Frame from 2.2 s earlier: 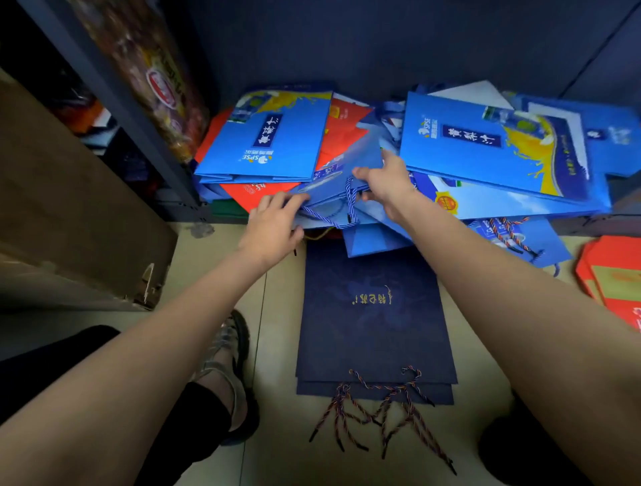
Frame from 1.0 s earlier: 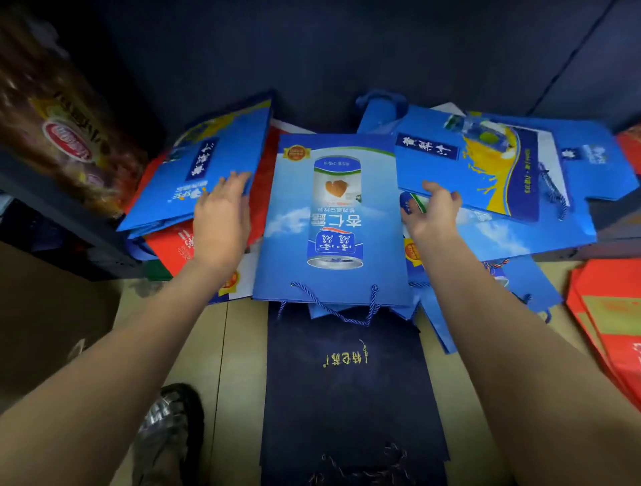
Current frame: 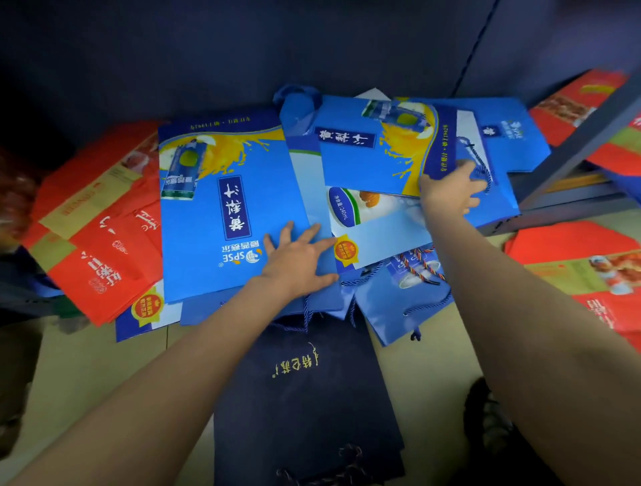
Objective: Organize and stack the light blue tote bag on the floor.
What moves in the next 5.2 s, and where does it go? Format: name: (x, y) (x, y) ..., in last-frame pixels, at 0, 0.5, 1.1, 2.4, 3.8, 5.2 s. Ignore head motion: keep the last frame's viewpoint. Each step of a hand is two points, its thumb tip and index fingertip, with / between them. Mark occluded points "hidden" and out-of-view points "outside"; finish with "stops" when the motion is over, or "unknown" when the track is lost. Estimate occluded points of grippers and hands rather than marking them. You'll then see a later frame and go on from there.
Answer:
blue and yellow pear juice bag: (230, 205) (230, 205) (230, 205) (221, 235) (584, 349) hidden
blue and yellow pear juice bag: (386, 143) hidden hidden (121, 269) (640, 371) (502, 364)
left hand: (337, 274)/(336, 233) (303, 305)/(317, 263) (222, 291)/(210, 248) (147, 297)/(145, 280) (418, 335)/(418, 277) (343, 309)/(338, 272)
right hand: (427, 177)/(459, 168) (576, 145)/(612, 108) (442, 158)/(440, 117) (264, 237)/(282, 237) outside (436, 260)/(464, 233)

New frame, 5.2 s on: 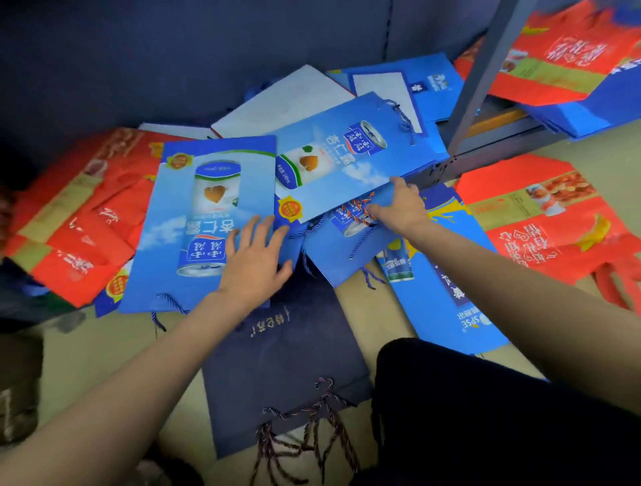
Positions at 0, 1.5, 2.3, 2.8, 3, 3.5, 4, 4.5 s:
light blue almond drink bag: (208, 222) (208, 222) (208, 222) (208, 222) (189, 252) (194, 268) (194, 266) (209, 295)
light blue almond drink bag: (346, 155) (263, 201) (207, 189) (209, 174) (210, 154) (221, 164) (206, 273) (221, 300)
left hand: (288, 260)/(281, 231) (101, 269)/(65, 246) (165, 288)/(162, 265) (149, 301)/(137, 269) (124, 299)/(121, 273) (128, 273)/(137, 266) (144, 277)/(149, 276) (151, 311)/(129, 303)
right hand: (365, 206)/(390, 180) (285, 124)/(240, 110) (230, 219)/(267, 192) (225, 215)/(248, 186) (256, 181)/(259, 138) (281, 187)/(268, 150) (276, 286)/(266, 246) (243, 256)/(268, 221)

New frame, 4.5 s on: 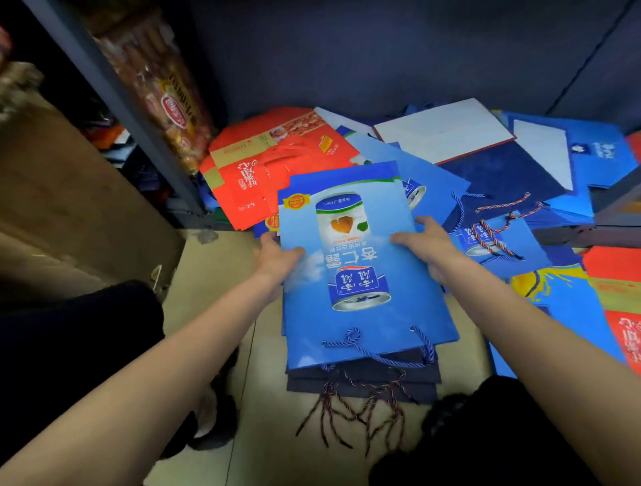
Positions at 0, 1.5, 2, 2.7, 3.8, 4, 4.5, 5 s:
light blue almond drink bag: (346, 256) (191, 381) (203, 308) hidden hidden hidden hidden hidden
light blue almond drink bag: (359, 263) (244, 378) (240, 299) (228, 298) (228, 298) (228, 298) (228, 298) hidden
light blue almond drink bag: (421, 180) (421, 180) (421, 180) (421, 180) (378, 212) (374, 218) (325, 316) (244, 294)
left hand: (307, 248)/(285, 237) (218, 374)/(173, 387) (212, 321)/(200, 304) (294, 243)/(264, 215) (329, 240)/(312, 219) (339, 243)/(312, 213) (268, 336)/(263, 292) (197, 294)/(183, 275)
right hand: (389, 235)/(412, 216) (257, 372)/(239, 321) (267, 310)/(284, 284) (388, 227)/(389, 224) (369, 224)/(379, 200) (387, 224)/(407, 189) (360, 302)/(372, 268) (266, 292)/(282, 275)

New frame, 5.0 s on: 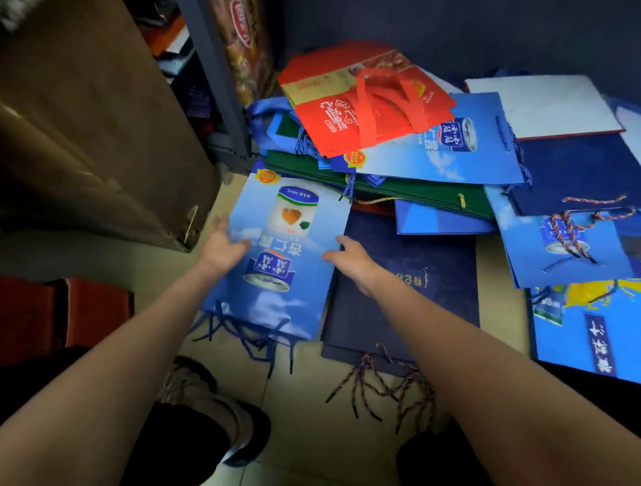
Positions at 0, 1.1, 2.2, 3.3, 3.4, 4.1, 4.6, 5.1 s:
light blue almond drink bag: (280, 251) (261, 249) (261, 249) hidden hidden hidden hidden hidden
light blue bag with woman's portrait: (441, 145) (529, 148) (362, 307) (283, 243) stops
bunch of red tote bags: (366, 98) (366, 98) (366, 98) (366, 98) (370, 95) (380, 130) stops
left hand: (245, 244)/(229, 221) (362, 187)/(351, 161) (252, 220)/(258, 196) (282, 194)/(292, 177) (281, 197)/(291, 180) (350, 205)/(348, 172) (356, 195)/(358, 178) (352, 178)/(324, 177)
right hand: (321, 255)/(335, 238) (597, 160)/(631, 136) (383, 268)/(383, 228) (339, 149)/(344, 158) (359, 151)/(350, 155) (381, 201)/(394, 166) (411, 156)/(412, 144) (403, 207)/(395, 179)

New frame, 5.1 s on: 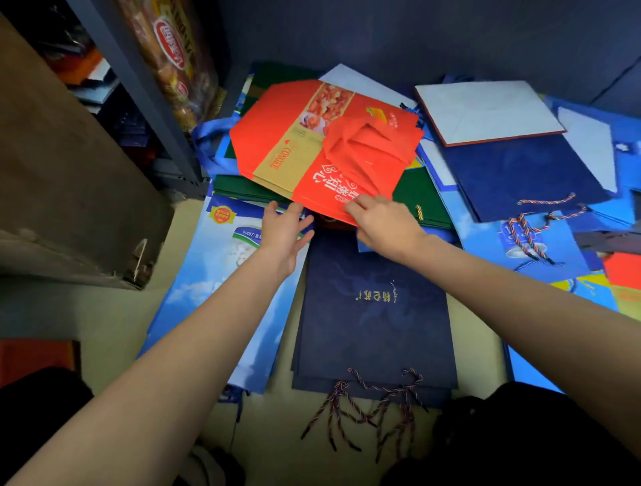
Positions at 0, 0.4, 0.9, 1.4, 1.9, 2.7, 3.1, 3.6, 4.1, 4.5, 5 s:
bunch of red tote bags: (325, 148) (325, 198) (505, 186) outside outside outside outside outside outside stops
navy paper bag with white base: (506, 148) (506, 148) (506, 148) (506, 148) (506, 148) (506, 148) (506, 148) (506, 148) (506, 148) (509, 153) (606, 89)
left hand: (302, 201)/(276, 201) (262, 243)/(255, 204) (409, 199)/(392, 159) outside/(622, 306) outside (493, 224)/(488, 184) (541, 281)/(557, 239) (562, 311)/(587, 289) (519, 286)/(522, 242) (478, 262)/(476, 214) (451, 181)/(443, 146)
right hand: (359, 226)/(349, 197) (373, 211)/(404, 158) (603, 187)/(615, 142) outside outside (557, 260)/(571, 247) (538, 326)/(545, 281) outside/(634, 357) (615, 265)/(615, 260) (545, 190)/(568, 204) outside

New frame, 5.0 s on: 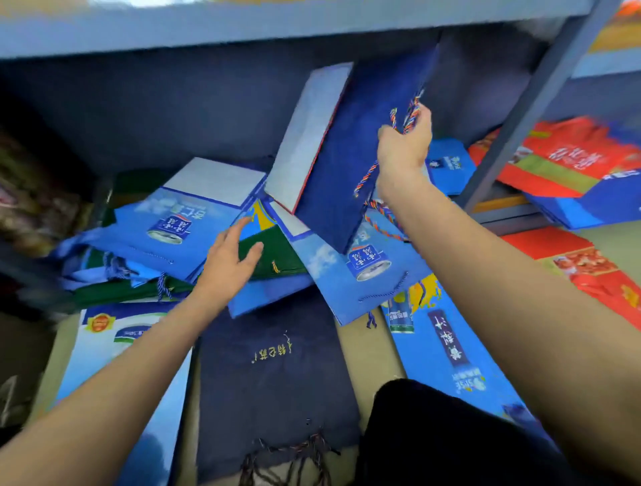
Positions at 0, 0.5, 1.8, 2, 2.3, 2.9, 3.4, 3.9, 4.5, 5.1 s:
navy paper bag with white base: (346, 145) (185, 239) (239, 468) (258, 372) (264, 369) (276, 371) stops
small light blue almond drink bag: (351, 266) (351, 266) (351, 266) (351, 266) (351, 266) (315, 283) (293, 322) (400, 262) (426, 299) (429, 345)
left hand: (260, 241)/(249, 215) (90, 212)/(113, 209) (166, 433)/(156, 399) (190, 378)/(178, 343) (204, 406)/(204, 370) (214, 335)/(203, 311) (216, 380)/(214, 324) (304, 313)/(301, 264) (450, 322)/(446, 301) (372, 333)/(366, 311)
right hand: (384, 136)/(398, 108) (267, 286)/(225, 250) (290, 391)/(295, 357) (307, 356)/(312, 319) (304, 356)/(305, 337) (271, 338)/(267, 309) (320, 325)/(349, 303) (422, 255)/(394, 235) (497, 378)/(478, 332) (429, 346)/(431, 317)

